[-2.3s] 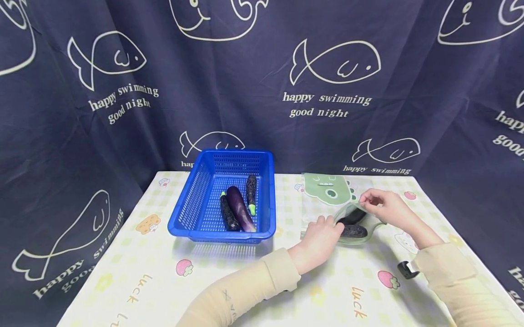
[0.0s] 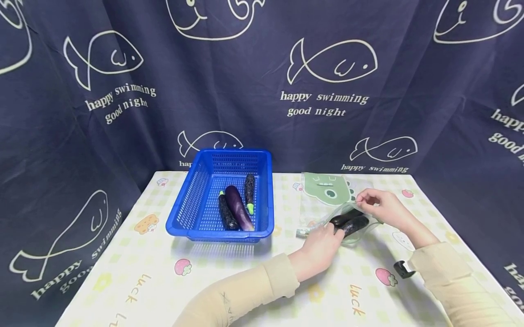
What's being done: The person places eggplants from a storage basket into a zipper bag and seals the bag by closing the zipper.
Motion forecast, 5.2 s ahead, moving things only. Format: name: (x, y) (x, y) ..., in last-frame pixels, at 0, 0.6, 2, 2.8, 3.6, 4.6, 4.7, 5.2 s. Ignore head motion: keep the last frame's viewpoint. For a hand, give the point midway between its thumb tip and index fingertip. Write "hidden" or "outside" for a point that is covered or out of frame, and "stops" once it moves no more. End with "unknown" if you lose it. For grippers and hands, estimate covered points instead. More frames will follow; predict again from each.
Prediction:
left hand: (342, 241) (341, 248) (352, 245) (356, 241) (357, 236) (355, 235) (354, 236) (349, 234)

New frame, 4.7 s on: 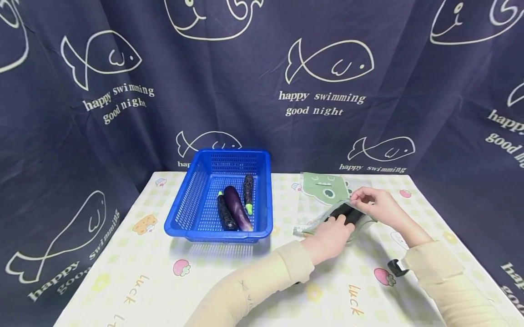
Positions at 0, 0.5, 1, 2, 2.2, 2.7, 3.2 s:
left hand: (352, 235) (348, 234) (338, 221) (311, 206) (305, 203) (284, 194) (266, 195)

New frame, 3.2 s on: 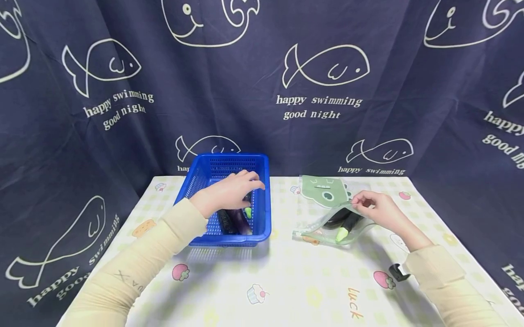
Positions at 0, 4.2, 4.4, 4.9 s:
large purple eggplant: (237, 217) (234, 209) (233, 206) (234, 198)
left hand: (263, 198) (239, 207) (238, 206) (238, 199)

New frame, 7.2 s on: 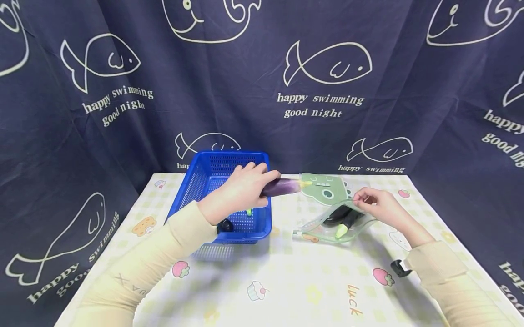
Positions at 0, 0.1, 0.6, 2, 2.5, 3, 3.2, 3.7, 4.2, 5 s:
large purple eggplant: (279, 187) (283, 189) (297, 192) (330, 208) (333, 216) (338, 223) (340, 225) (344, 229) (348, 232) (353, 233)
left hand: (278, 190) (281, 191) (295, 195) (329, 214) (331, 221) (338, 230) (340, 231) (346, 236) (350, 241) (355, 239)

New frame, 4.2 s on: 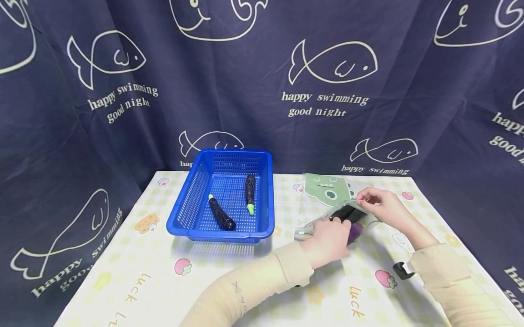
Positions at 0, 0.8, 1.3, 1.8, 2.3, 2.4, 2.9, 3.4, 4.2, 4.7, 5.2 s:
left hand: (353, 242) (358, 241) (360, 240) (358, 240) (352, 249) (350, 251) (340, 255) (338, 255) (341, 253) (346, 251) (351, 249)

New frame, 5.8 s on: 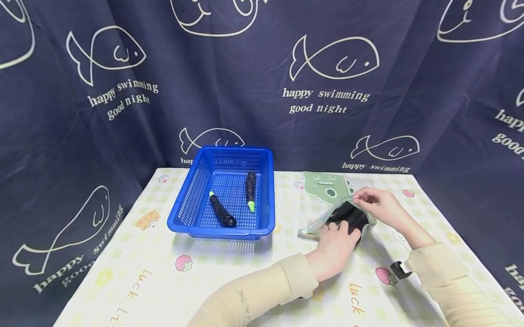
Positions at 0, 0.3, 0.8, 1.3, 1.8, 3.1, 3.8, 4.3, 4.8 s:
left hand: (357, 243) (358, 241) (358, 239) (351, 244) (351, 244) (361, 233) (362, 228) (364, 231) (359, 238)

